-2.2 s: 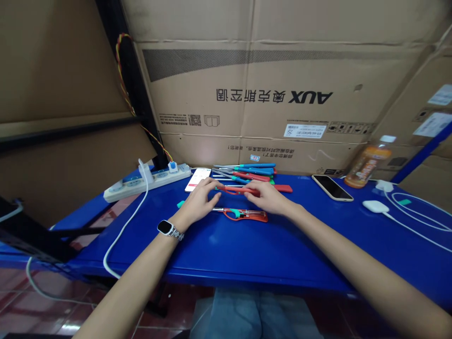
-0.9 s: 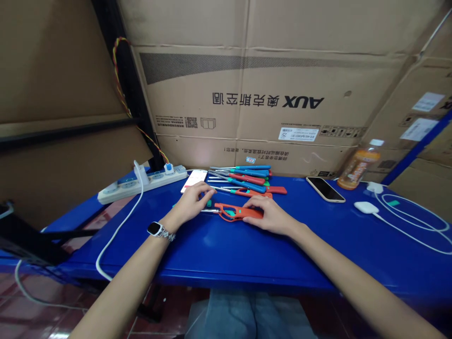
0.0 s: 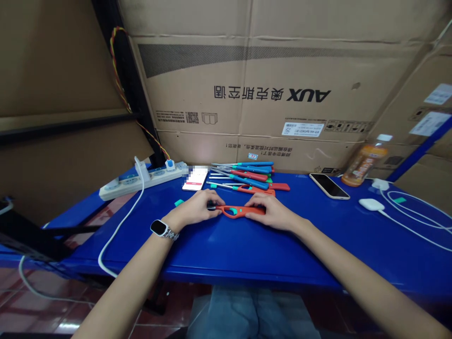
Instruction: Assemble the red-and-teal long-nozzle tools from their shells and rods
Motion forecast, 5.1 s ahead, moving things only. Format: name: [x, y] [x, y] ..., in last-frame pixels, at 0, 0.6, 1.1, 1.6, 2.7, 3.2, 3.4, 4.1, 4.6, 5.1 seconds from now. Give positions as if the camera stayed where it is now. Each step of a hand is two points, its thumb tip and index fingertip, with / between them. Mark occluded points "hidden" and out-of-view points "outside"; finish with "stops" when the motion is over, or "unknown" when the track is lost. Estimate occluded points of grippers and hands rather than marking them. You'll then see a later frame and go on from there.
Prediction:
red long-nozzle lighter with teal trigger: [236, 212] [234, 215] [238, 206] [221, 201] [221, 199] [224, 203] [224, 203] [226, 200] [227, 198] [222, 201]
small teal nozzle collar: hidden hidden hidden hidden [271, 180] [272, 179] [272, 178] [273, 176] [276, 171] hidden
left hand: [222, 211]/[227, 209] [225, 211]/[225, 212] [227, 199]/[228, 194] [224, 181]/[222, 191] [229, 200]/[226, 203] [233, 205]/[229, 209] [234, 204]/[230, 208] [236, 200]/[232, 206] [237, 198]/[232, 203] [231, 202]/[229, 205]
right hand: [245, 214]/[244, 210] [247, 220]/[248, 212] [245, 208]/[252, 218] [223, 207]/[224, 215] [271, 171]/[268, 173] [272, 176]/[265, 179] [274, 174]/[267, 176] [267, 171]/[263, 165] [272, 167]/[264, 166] [268, 175]/[269, 181]

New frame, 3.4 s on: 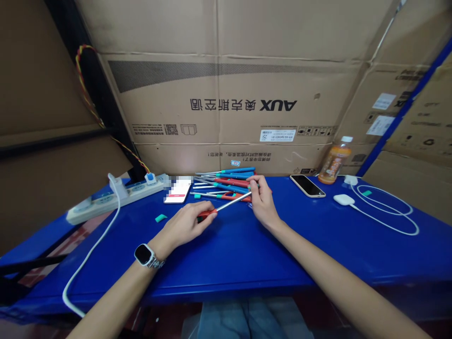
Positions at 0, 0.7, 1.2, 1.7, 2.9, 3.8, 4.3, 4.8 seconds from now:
red long-nozzle lighter with teal trigger: [207, 214] [208, 211] [209, 209] [204, 212] [214, 209] [215, 211] [225, 196] [224, 195]
small teal nozzle collar: [251, 185] [251, 183] [252, 178] hidden [221, 205] [220, 188] [219, 179] [213, 187]
left hand: [216, 214]/[213, 218] [218, 210]/[214, 216] [218, 208]/[215, 213] [213, 213]/[212, 215] [222, 213]/[217, 214] [226, 211]/[225, 199] [222, 160]/[226, 173] [212, 176]/[216, 192]
right hand: [253, 181]/[247, 183] [244, 179]/[242, 173] [248, 175]/[242, 174] [245, 183]/[248, 188] [220, 202]/[227, 204] [218, 206]/[221, 203] [227, 199]/[223, 206] [237, 201]/[234, 210]

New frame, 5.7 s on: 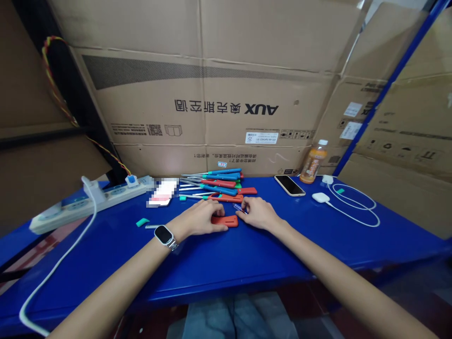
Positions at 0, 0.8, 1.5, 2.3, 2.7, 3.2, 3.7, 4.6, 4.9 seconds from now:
small purple-handled screwdriver: [241, 209] [244, 185] [243, 187] [244, 189] [242, 190] [242, 190] [243, 189] [238, 194] [236, 194]
left hand: [229, 228]/[223, 220] [232, 227]/[228, 222] [225, 216]/[224, 216] [225, 208]/[225, 212] [225, 209]/[225, 211] [226, 207]/[226, 211] [231, 211]/[231, 212] [232, 225]/[227, 221] [232, 224]/[226, 222]
right hand: [238, 210]/[244, 209] [237, 184]/[238, 193] [237, 185]/[237, 194] [238, 185]/[238, 191] [233, 190]/[234, 195] [234, 189]/[235, 194] [235, 189]/[236, 198] [229, 192]/[232, 203] [228, 193]/[231, 205]

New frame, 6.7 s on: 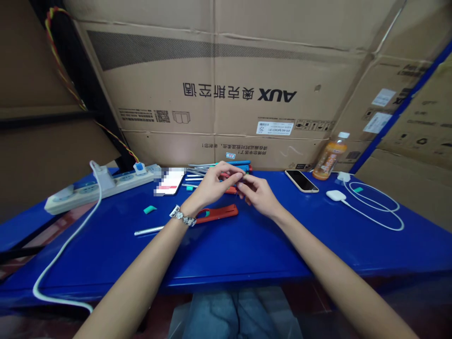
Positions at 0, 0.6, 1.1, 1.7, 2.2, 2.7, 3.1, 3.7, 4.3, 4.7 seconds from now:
left hand: [242, 175]/[243, 176] [243, 173]/[246, 175] [243, 172]/[244, 173] [247, 175]/[243, 175] [247, 176]/[242, 175] [242, 174]/[240, 174] [241, 174]/[242, 174] [235, 213]/[230, 210] stops
right hand: [234, 183]/[232, 184] [234, 184]/[235, 187] [235, 183]/[237, 185] [232, 183]/[238, 185] [232, 184]/[236, 184] [232, 185]/[242, 187] [236, 184]/[239, 185] [238, 175]/[232, 174] [239, 173]/[233, 174] [236, 174]/[245, 178]

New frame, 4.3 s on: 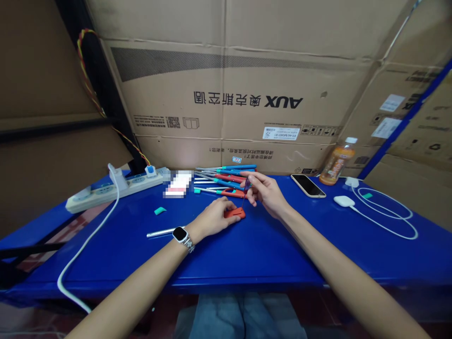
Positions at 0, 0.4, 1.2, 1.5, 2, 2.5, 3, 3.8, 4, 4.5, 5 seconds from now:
small purple-handled screwdriver: [248, 186] [248, 188] [243, 201] [238, 202] stops
red long-nozzle lighter: [228, 177] [228, 177] hidden hidden [230, 177] [236, 184] [237, 203] [243, 210] [245, 213] [246, 218] [243, 228]
small teal nozzle collar: [197, 190] [197, 190] [197, 190] [197, 190] hidden hidden hidden [207, 179] [208, 180] [207, 176] hidden
left hand: [242, 217]/[237, 213] [241, 217]/[237, 213] [234, 223]/[236, 218] [227, 207]/[228, 207] [197, 192]/[201, 194] [203, 176]/[201, 175] [198, 172]/[199, 171] [206, 176]/[207, 178] [207, 176]/[207, 177] [217, 186]/[216, 182] [204, 164]/[212, 174]
right hand: [248, 177]/[241, 177] [245, 178]/[253, 182] [245, 205]/[245, 206] [240, 193]/[240, 195] [224, 179]/[226, 179] [240, 190]/[241, 189] [237, 207]/[242, 210] [230, 203]/[235, 213] [230, 202]/[238, 215] [225, 199]/[232, 213] [222, 197]/[225, 211]

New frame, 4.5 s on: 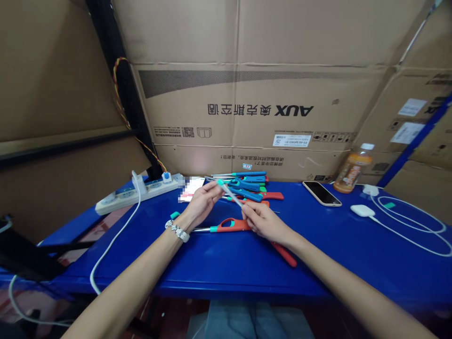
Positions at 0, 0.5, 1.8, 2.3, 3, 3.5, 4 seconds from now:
red long-nozzle lighter: [260, 225] [257, 235] [248, 205] [248, 202] [239, 204] [243, 188] [253, 189]
small teal nozzle collar: [220, 183] hidden [240, 189] hidden hidden hidden hidden
left hand: [230, 192]/[229, 189] [219, 172]/[225, 180] [242, 180]/[251, 190] [247, 186]/[257, 195] [237, 179]/[232, 198] [225, 186]/[223, 185] [228, 194]/[228, 195]
right hand: [238, 206]/[245, 219] [236, 203]/[239, 217] [240, 201]/[241, 213] [239, 203]/[239, 207] [237, 207]/[232, 203] [246, 186]/[244, 182] [269, 192]/[264, 189]

